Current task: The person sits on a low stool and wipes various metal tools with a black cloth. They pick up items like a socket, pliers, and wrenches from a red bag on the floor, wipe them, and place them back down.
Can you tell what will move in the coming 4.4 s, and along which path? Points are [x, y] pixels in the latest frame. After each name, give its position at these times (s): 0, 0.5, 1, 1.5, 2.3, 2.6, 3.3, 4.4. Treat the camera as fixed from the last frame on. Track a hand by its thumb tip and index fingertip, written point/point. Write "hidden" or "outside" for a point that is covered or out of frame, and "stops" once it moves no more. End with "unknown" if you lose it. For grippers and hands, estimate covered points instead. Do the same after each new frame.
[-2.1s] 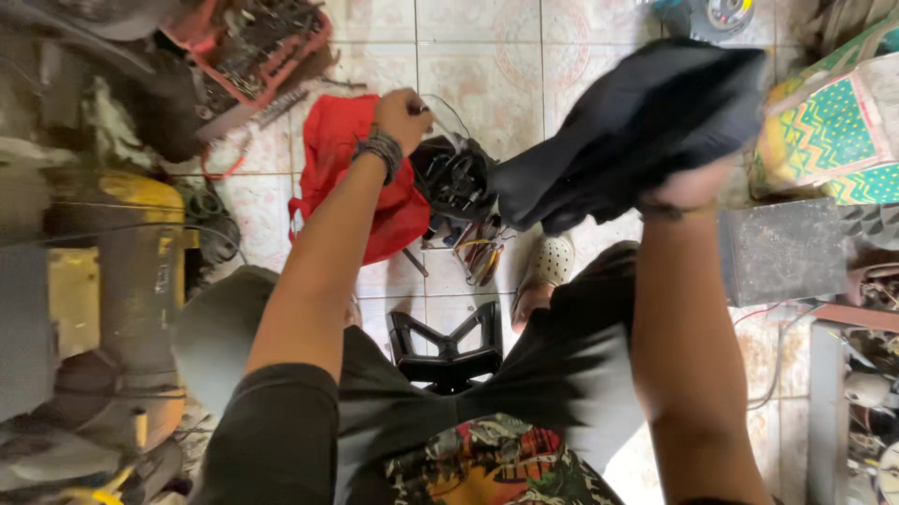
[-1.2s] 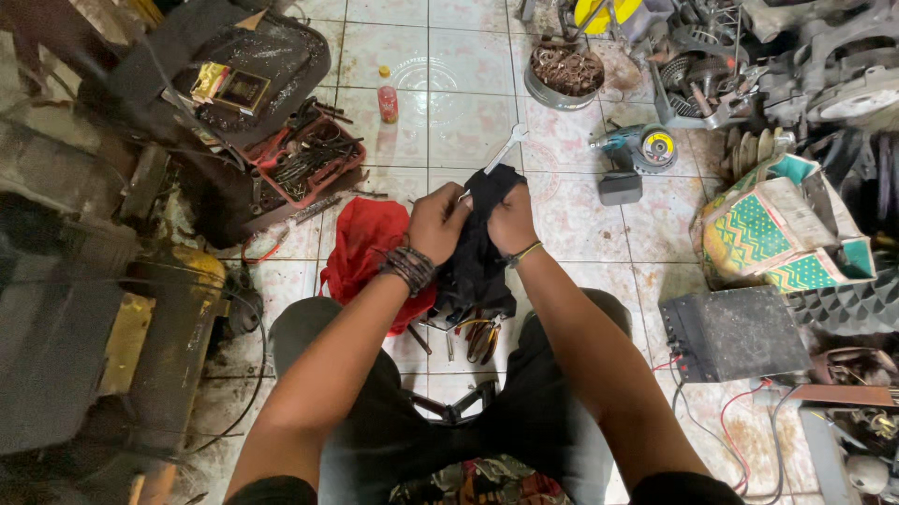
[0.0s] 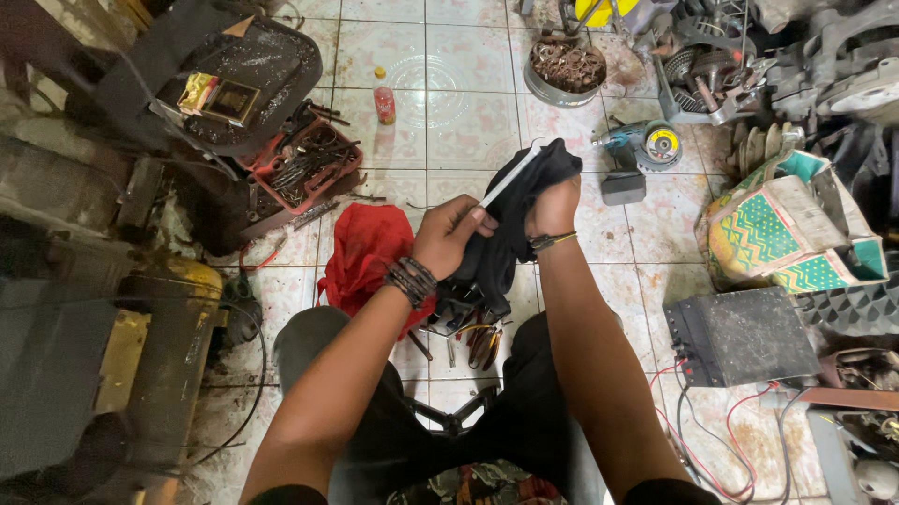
black cloth: [511, 217] [511, 225] [514, 217] [499, 223] [505, 220] [507, 223] [486, 250] [658, 259]
silver wrench: [508, 178] [499, 198] [487, 179] [486, 174] [497, 195] [496, 196] [485, 183] hidden
left hand: [481, 219]/[492, 231] [479, 232]/[479, 230] [462, 212]/[463, 210] [463, 212]/[470, 225] [482, 220]/[490, 245] [481, 221]/[489, 245] [461, 210]/[470, 172] [487, 337]/[485, 326]
right hand: [542, 168]/[529, 158] [533, 159]/[526, 159] [542, 167]/[531, 163] [505, 190]/[499, 175] [515, 174]/[504, 169] [529, 178]/[513, 176] [494, 202]/[513, 219] [779, 271]/[748, 232]

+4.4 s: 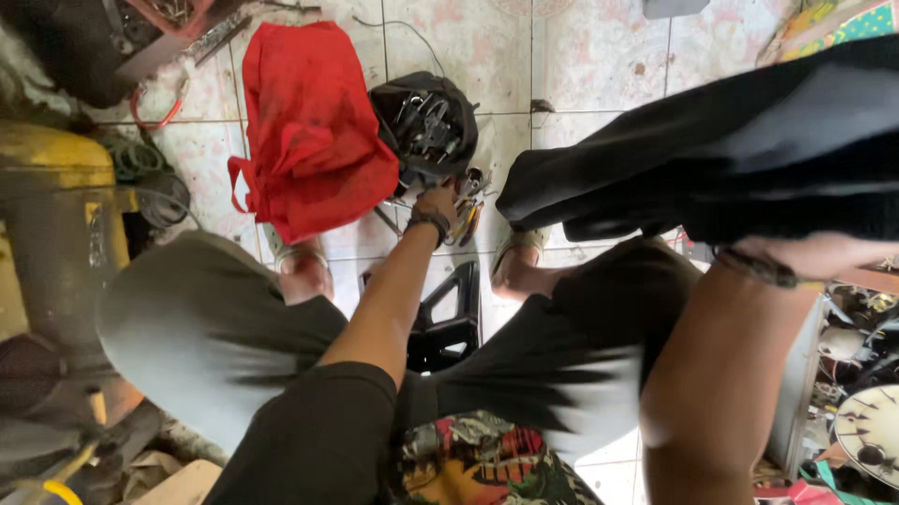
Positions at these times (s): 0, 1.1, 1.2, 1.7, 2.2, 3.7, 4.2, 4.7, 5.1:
black cloth: [716, 151] [707, 133] [707, 127] [672, 93] [650, 71] [469, 127] [513, 101] [465, 132] [461, 122]
dark-handled screwdriver: hidden hidden hidden hidden hidden [457, 72] [466, 92] [457, 78] [449, 74]
left hand: [463, 210]/[461, 195] [421, 146]/[410, 119] [417, 140]/[408, 121] [422, 154]/[420, 132] [422, 147]/[436, 144] [462, 103]/[456, 111] [461, 122]/[472, 140] [465, 131]/[460, 126] [459, 104]/[476, 108]
right hand: outside [853, 126]/[863, 87] [856, 126]/[855, 82] [836, 84]/[801, 24] [821, 40]/[737, 6] [488, 13]/[475, 2] outside [469, 39]/[457, 20] [456, 36]/[445, 9]

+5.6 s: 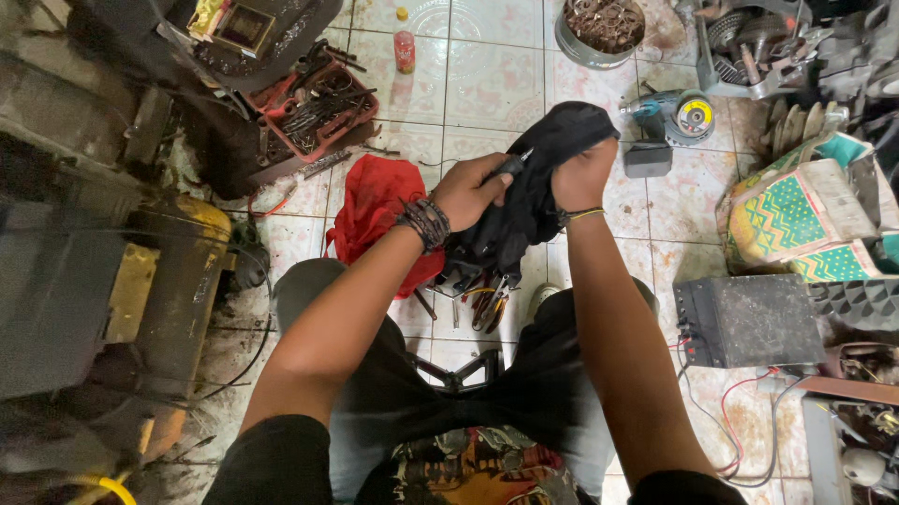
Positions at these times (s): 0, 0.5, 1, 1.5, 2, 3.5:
black cloth: [531, 185] [505, 199] [514, 191] [491, 203] [494, 218] [483, 218]
dark-handled screwdriver: [521, 159] [505, 129] [532, 120] [485, 123] [468, 132] [470, 136]
left hand: [511, 183]/[523, 175] [502, 152]/[521, 142] [505, 165]/[511, 175] [487, 137]/[487, 122] [468, 121]/[498, 106] [475, 134]/[489, 132]
right hand: [549, 129]/[541, 128] [529, 139]/[522, 131] [519, 142]/[514, 127] [487, 159]/[492, 135] [486, 161]/[486, 146] [504, 167]/[502, 157]

